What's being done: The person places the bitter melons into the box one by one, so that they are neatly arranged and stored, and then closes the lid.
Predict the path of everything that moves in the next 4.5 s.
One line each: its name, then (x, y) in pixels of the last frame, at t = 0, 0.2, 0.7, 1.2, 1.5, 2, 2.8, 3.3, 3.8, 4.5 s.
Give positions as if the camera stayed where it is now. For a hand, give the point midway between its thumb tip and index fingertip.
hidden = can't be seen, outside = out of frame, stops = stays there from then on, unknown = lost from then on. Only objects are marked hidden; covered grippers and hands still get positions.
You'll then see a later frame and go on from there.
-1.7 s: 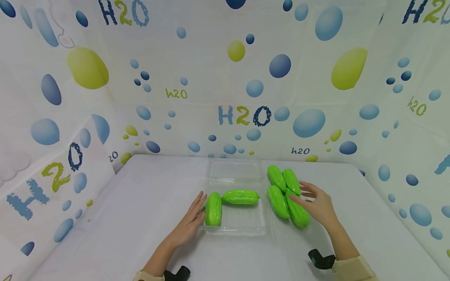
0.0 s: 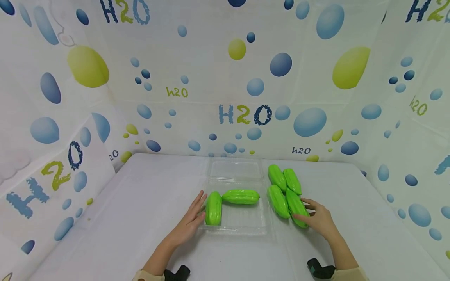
green bitter melon: (297, 209) (298, 209) (302, 204) (301, 200) (295, 196) (283, 191) (262, 187) (250, 190) (244, 196) (240, 209)
right hand: (292, 208) (292, 207) (296, 202) (294, 198) (289, 194) (278, 189) (258, 188) (246, 190) (241, 196) (237, 208)

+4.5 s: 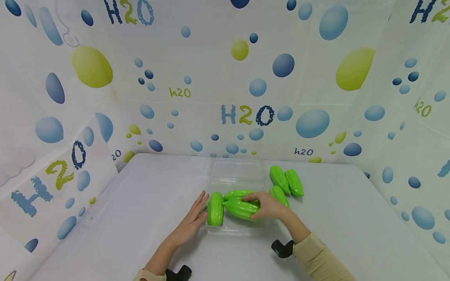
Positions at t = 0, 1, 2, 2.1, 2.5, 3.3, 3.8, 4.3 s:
right hand: (239, 209) (241, 210) (241, 204) (241, 201) (244, 189) (262, 176) (277, 171) (285, 171)

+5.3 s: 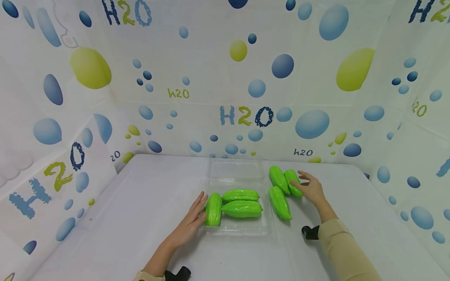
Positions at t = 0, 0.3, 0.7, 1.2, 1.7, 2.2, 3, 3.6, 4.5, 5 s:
green bitter melon: (293, 183) (293, 183) (294, 183) (297, 181) (298, 177) (294, 175) (279, 176) (265, 180) (249, 192) (244, 204)
right hand: (289, 176) (289, 178) (289, 181) (294, 179) (294, 174) (289, 172) (276, 174) (261, 180) (246, 192) (241, 204)

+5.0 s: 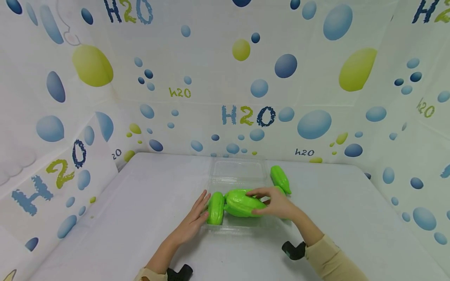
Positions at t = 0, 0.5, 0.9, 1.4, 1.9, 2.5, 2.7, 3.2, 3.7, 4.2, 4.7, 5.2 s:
green bitter melon: (246, 203) (245, 212) (245, 217) stops
right hand: (243, 203) (241, 212) (240, 217) (240, 217) (240, 216) (244, 203) (246, 198) (256, 184) (267, 179) (275, 178) (279, 179) (279, 177)

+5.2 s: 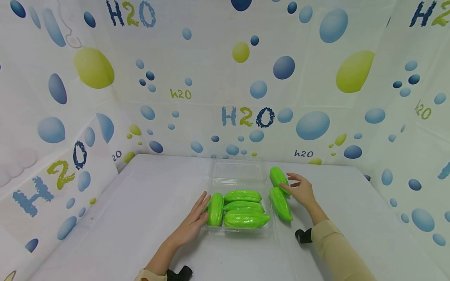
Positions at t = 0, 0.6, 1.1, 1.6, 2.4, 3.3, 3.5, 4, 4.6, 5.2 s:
green bitter melon: (280, 180) (280, 180) (280, 180) (280, 180) (284, 177) (270, 174) (266, 175) (258, 177) (253, 180) (248, 186)
right hand: (278, 179) (278, 180) (277, 180) (278, 180) (280, 175) (267, 175) (263, 176) (257, 178) (252, 182) (248, 186)

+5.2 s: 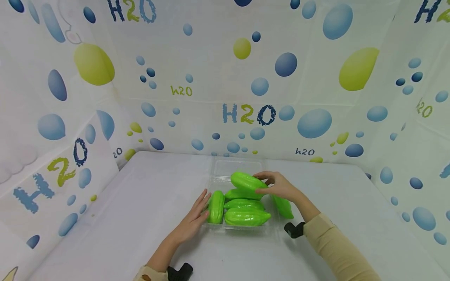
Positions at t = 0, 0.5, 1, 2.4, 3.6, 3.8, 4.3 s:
right hand: (249, 184) (245, 189) (243, 189) (262, 183) (279, 195) (280, 197) (278, 201)

